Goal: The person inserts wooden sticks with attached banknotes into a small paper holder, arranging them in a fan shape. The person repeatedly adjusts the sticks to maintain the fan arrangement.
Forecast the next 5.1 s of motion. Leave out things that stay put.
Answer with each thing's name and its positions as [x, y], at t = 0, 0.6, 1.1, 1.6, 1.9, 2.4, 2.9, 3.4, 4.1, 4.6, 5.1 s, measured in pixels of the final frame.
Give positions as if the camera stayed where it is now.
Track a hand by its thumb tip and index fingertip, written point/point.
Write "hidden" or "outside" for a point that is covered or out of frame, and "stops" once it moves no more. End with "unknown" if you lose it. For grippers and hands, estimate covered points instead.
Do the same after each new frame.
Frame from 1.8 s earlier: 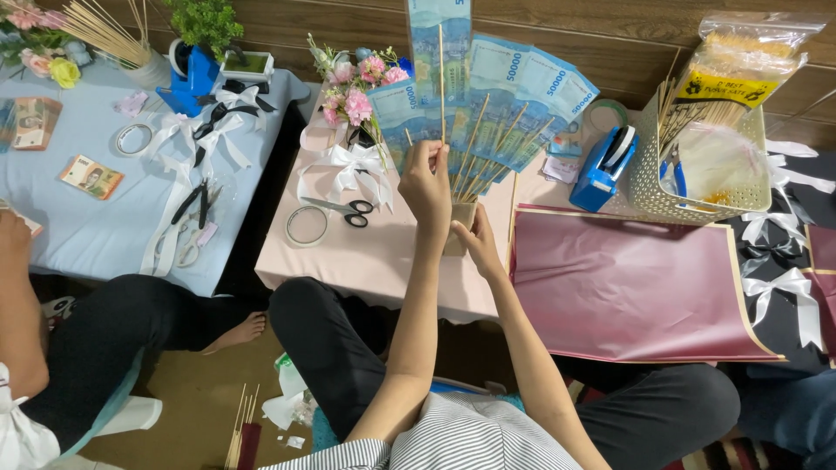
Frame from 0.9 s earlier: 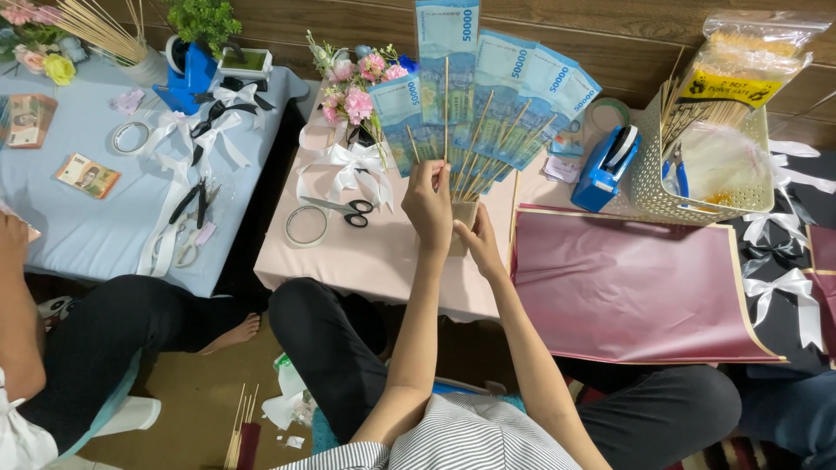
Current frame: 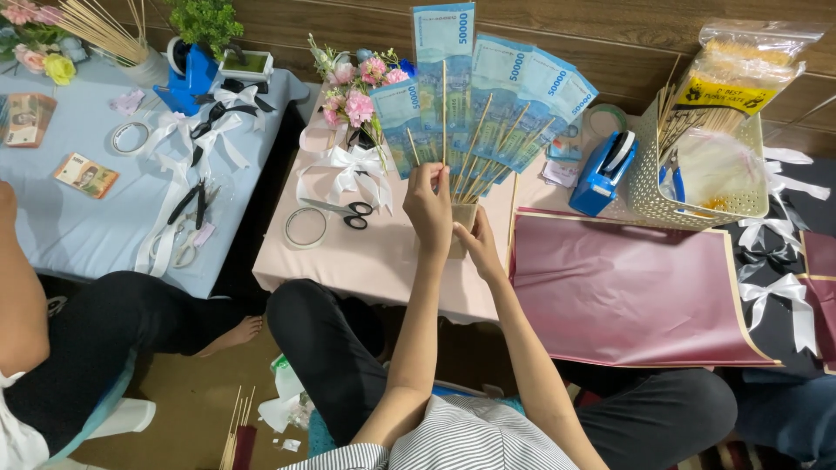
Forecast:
blue banknote on a wooden stick: [444, 85] [447, 96] [448, 99] [449, 101] [460, 100] [460, 100] [457, 97] [453, 90] [439, 41] [428, 13] [416, 22]
left hand: [447, 168]/[441, 168] [448, 178]/[443, 178] [448, 180]/[443, 180] [447, 183]/[441, 182] [452, 183]/[441, 180] [455, 173]/[442, 165] [451, 170]/[447, 165] [450, 163]/[446, 159] [444, 123]/[441, 119] [436, 90]/[435, 85] [429, 98]/[425, 93]

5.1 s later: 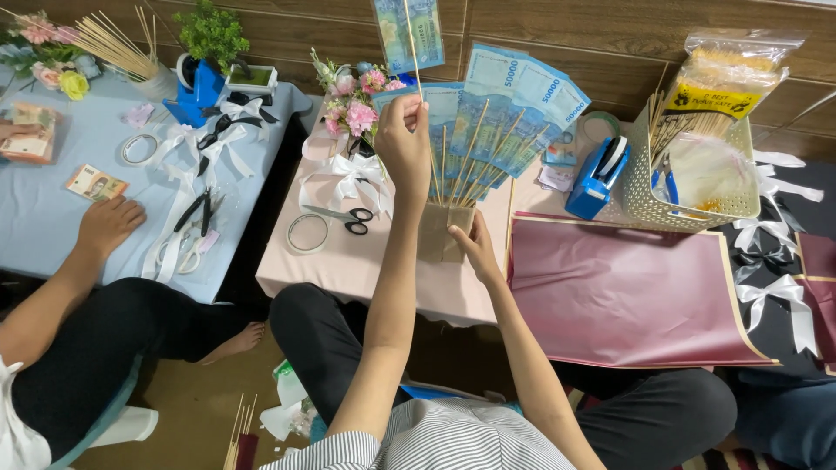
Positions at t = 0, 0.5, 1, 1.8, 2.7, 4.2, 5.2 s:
blue banknote on a wooden stick: [410, 34] [419, 38] [422, 42] [427, 57] [432, 73] [436, 102] [438, 111]
left hand: [424, 104]/[419, 100] [427, 114]/[424, 108] [431, 118]/[427, 112] [436, 138]/[432, 135] [438, 150]/[434, 148] [441, 174]/[438, 172] [444, 178]/[437, 172]

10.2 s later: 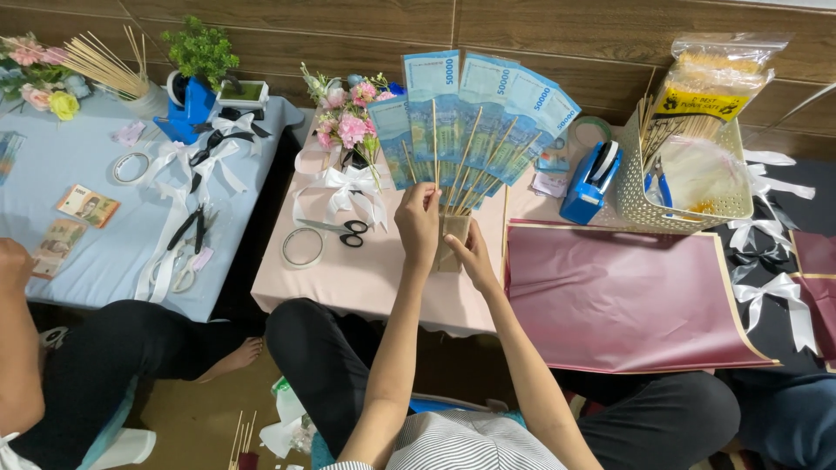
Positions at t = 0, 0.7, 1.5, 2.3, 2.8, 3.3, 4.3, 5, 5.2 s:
blue banknote on a wooden stick: [435, 119] [433, 102] [439, 72] [435, 46] [430, 38] [426, 41] [427, 49] [439, 52] [450, 54]
left hand: [439, 191]/[435, 189] [438, 178]/[434, 175] [441, 155]/[438, 152] [439, 122]/[435, 120] [435, 114]/[430, 110] [432, 119]/[428, 116] [433, 129]/[428, 126] [437, 135]/[435, 134] [445, 140]/[441, 137]

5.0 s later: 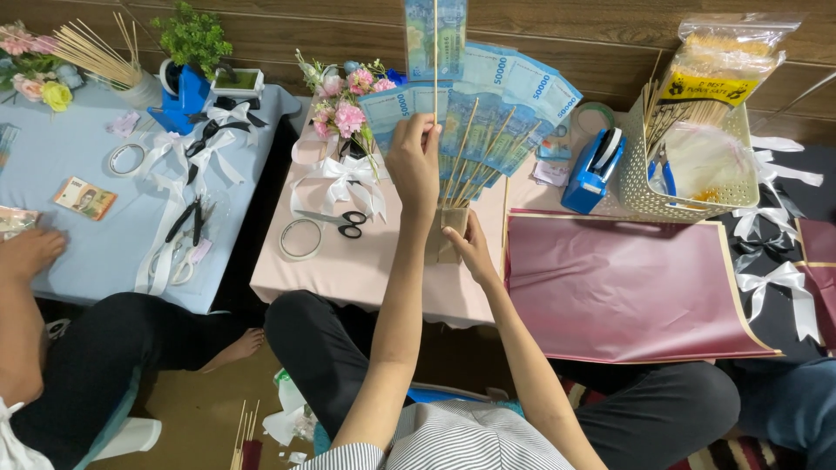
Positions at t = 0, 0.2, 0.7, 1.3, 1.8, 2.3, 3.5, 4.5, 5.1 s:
blue banknote on a wooden stick: [436, 38] [449, 40] [440, 47] [436, 57] [430, 61] [423, 70] [427, 86] [426, 105] [436, 102]
left hand: [436, 125]/[433, 123] [443, 130]/[439, 127] [440, 136]/[434, 137] [439, 148]/[433, 148] [437, 152]/[431, 153] [434, 160]/[429, 162] [436, 171]/[432, 171] [434, 188]/[430, 189] [441, 181]/[431, 176]

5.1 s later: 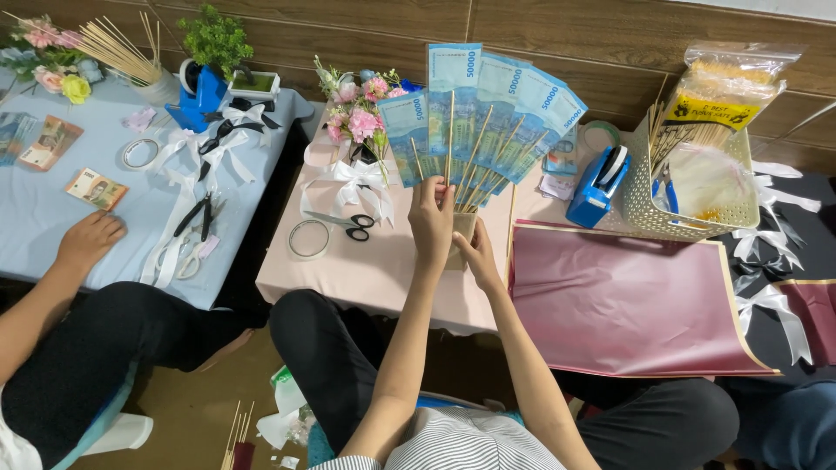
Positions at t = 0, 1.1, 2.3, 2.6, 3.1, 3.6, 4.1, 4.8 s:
blue banknote on a wooden stick: [452, 111] [446, 110] [441, 120] [441, 119] [444, 110] [445, 97] [446, 74] [446, 52]
left hand: [452, 188]/[443, 181] [445, 159]/[440, 153] [444, 163]/[435, 165] [445, 161]/[435, 165] [447, 154]/[437, 159] [448, 142]/[435, 145] [449, 117]/[435, 120] [447, 80]/[443, 84]

